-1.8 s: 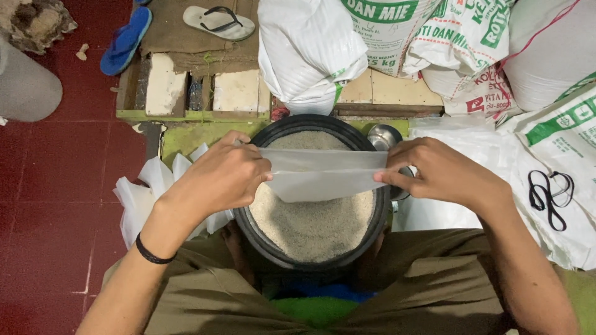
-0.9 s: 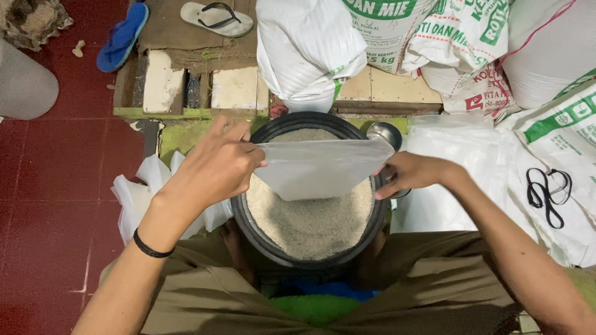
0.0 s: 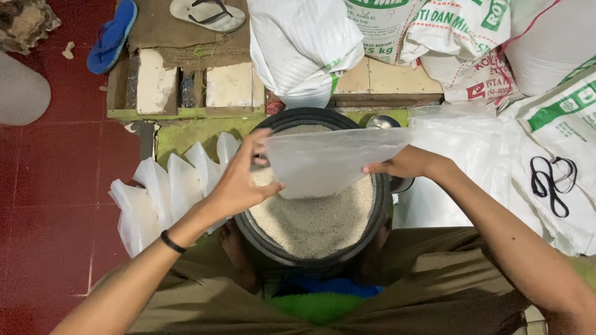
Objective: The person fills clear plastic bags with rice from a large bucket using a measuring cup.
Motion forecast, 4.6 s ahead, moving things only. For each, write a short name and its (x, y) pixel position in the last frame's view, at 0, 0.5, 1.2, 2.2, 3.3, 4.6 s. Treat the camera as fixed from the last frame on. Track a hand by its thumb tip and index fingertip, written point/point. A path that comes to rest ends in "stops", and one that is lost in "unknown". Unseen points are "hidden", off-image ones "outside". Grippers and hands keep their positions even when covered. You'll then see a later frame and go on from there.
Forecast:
clear plastic bag of rice: (328, 162) (329, 165) (324, 170) (319, 172) (313, 173) (306, 194)
left hand: (283, 189)/(269, 136) (282, 186)/(282, 177) (269, 180)/(266, 185) (275, 180)/(281, 175) (267, 163)/(273, 172) (267, 183)/(262, 177)
right hand: (362, 171)/(360, 165) (364, 175)/(364, 163) (369, 174)/(353, 162) (363, 185)/(356, 169) (354, 175)/(360, 186) (332, 214)/(348, 197)

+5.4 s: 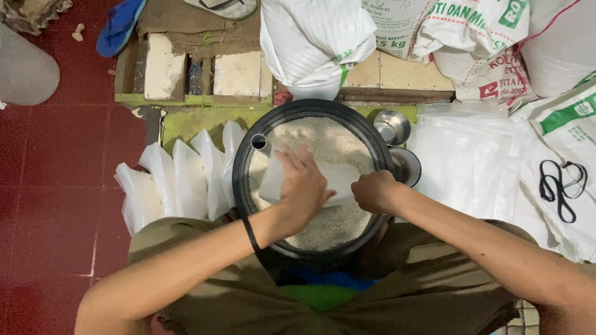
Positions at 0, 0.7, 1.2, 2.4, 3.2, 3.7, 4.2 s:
clear plastic bag of rice: (326, 182) (310, 178) (313, 186) (325, 184) (321, 166) (320, 164) (313, 167)
left hand: (334, 197)/(309, 164) (321, 200)/(321, 205) (274, 199)/(276, 206) (309, 186)/(311, 189) (290, 176)/(296, 185) (289, 173)/(295, 182) (305, 169)/(298, 181)
right hand: (368, 198)/(375, 201) (372, 200)/(374, 199) (376, 204)/(377, 201) (372, 197)/(369, 189) (337, 201)/(335, 172) (349, 185)/(341, 163) (347, 157)/(344, 178)

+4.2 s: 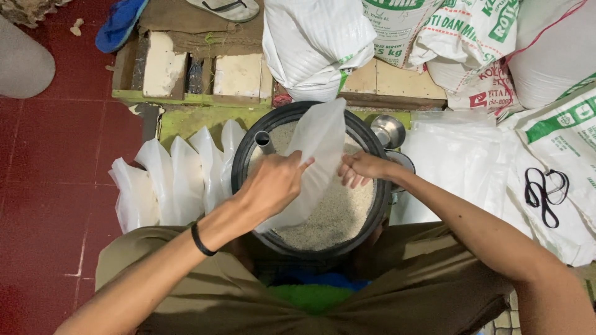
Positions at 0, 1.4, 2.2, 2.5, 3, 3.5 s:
clear plastic bag of rice: (310, 163) (305, 159) (317, 169) (305, 167) (297, 168) (95, 168)
left hand: (302, 164)/(295, 176) (308, 136)/(298, 167) (322, 151)/(308, 179) (301, 141)/(290, 168) (291, 150)/(282, 180) (19, 151)/(40, 160)
right hand: (341, 157)/(338, 178) (332, 134)/(311, 171) (334, 117)/(306, 143) (330, 134)/(306, 171) (342, 136)/(314, 174) (345, 138)/(337, 165)

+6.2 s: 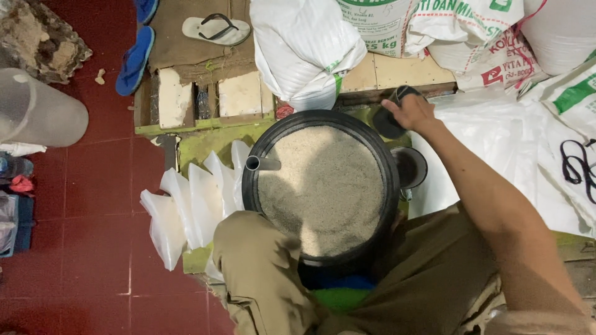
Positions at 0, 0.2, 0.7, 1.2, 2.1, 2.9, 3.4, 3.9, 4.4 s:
steel measuring cup: (395, 114) (378, 91) (332, 134) (338, 145) (331, 161) (317, 149) (318, 180) (321, 145) (313, 161)
left hand: (234, 320)/(225, 317) (240, 305)/(231, 303) (237, 288)/(228, 285) (174, 281)/(179, 275) (293, 202)/(284, 197) (286, 203)/(278, 197) (279, 202)/(278, 194) (285, 203)/(283, 193) (278, 203)/(277, 195)
right hand: (384, 99)/(399, 120) (383, 95)/(382, 95) (333, 140)/(330, 138) (336, 156)/(340, 142) (332, 165)/(329, 161) (311, 156)/(319, 157) (308, 183)/(322, 184) (324, 166)/(330, 165) (320, 184)/(323, 181)

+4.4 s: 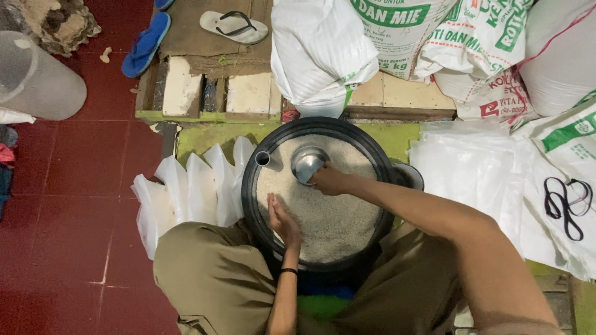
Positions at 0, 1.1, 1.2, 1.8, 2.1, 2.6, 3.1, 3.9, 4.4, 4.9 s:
green patterned mug: (408, 177) (408, 177) (408, 177) (411, 169) (422, 143) (404, 168) (373, 176) (338, 211) (342, 225) (353, 202)
left hand: (272, 201)/(271, 193) (295, 199)/(292, 198) (299, 199)/(295, 199) (309, 202)/(314, 214) (308, 205)/(313, 218) (303, 201)/(310, 210) (302, 202)/(298, 194) (295, 204)/(299, 195) (327, 217)/(315, 193) (308, 210)/(311, 199)
right hand: (314, 188)/(317, 185) (366, 154)/(363, 153) (397, 157)/(402, 156) (404, 180)/(402, 192) (413, 140)/(425, 148) (360, 181)/(377, 166) (342, 194)/(352, 193) (319, 211)/(337, 205) (334, 207)/(355, 203) (368, 192)/(374, 186)

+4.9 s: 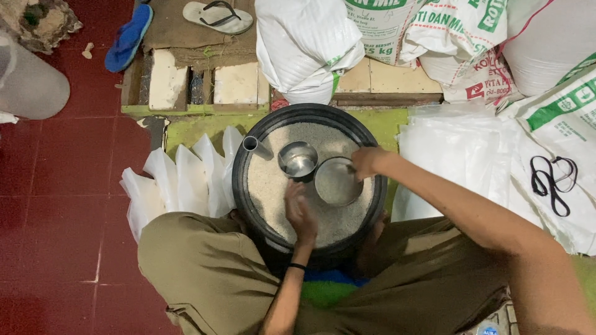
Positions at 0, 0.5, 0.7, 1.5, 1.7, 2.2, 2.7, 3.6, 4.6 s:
green patterned mug: (338, 181) (343, 191) (341, 189) (328, 187) (336, 176) (337, 172) (320, 191) (323, 192) (340, 179)
left hand: (299, 198)/(301, 188) (280, 195)/(284, 194) (282, 195)/(286, 194) (275, 193)/(279, 192) (274, 193)/(273, 191) (269, 197)/(273, 192) (275, 196)/(282, 190) (320, 203)/(313, 181) (276, 192)/(279, 188)
right hand: (358, 180)/(363, 174) (360, 174)/(362, 172) (362, 176)/(364, 175) (340, 183)/(355, 178) (337, 183)/(350, 179) (326, 195)/(332, 190) (305, 205)/(321, 196) (335, 184)/(340, 176) (354, 169)/(355, 168)

